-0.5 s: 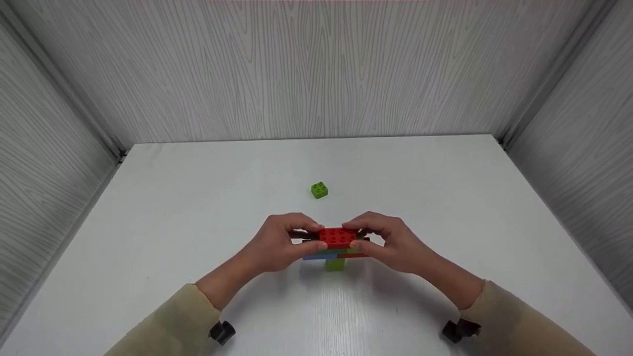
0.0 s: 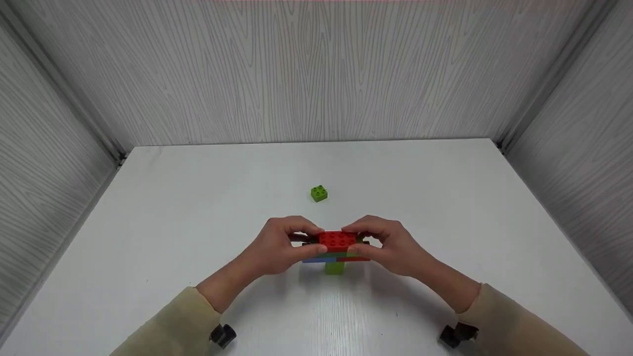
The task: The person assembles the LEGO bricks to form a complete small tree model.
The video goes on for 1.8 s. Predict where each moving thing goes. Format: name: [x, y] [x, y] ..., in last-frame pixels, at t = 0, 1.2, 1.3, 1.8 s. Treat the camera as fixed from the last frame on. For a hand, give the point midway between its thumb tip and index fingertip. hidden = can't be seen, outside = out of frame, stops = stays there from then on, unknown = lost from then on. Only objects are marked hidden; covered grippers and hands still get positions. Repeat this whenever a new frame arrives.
left hand: [323, 238] [311, 205] [309, 194] [312, 175]

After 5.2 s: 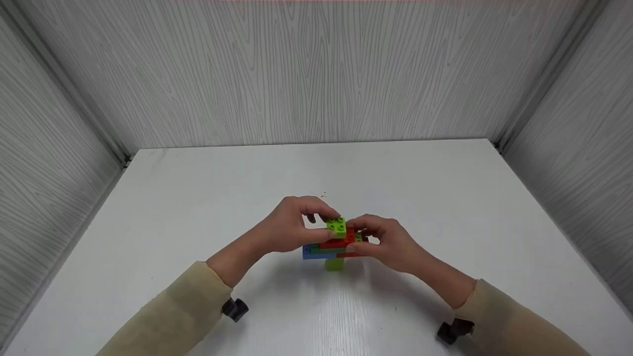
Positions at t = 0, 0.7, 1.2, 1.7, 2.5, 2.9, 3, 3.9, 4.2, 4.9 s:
small lime green LEGO brick: [336, 227] [337, 230] [337, 230] [336, 230] [337, 231] [337, 231] [337, 231] [338, 218] [337, 200] [332, 192]
multicolored LEGO tree model: [335, 249] [335, 249] [335, 250] [335, 251] [335, 250] [334, 250] [334, 250] [336, 245] [337, 229] [334, 215]
left hand: [333, 222] [333, 225] [333, 226] [332, 227] [331, 228] [325, 224] [320, 224] [307, 235] [307, 220] [309, 211]
right hand: [341, 233] [340, 234] [338, 229] [338, 225] [340, 228] [342, 226] [346, 228] [356, 230] [357, 218] [351, 208]

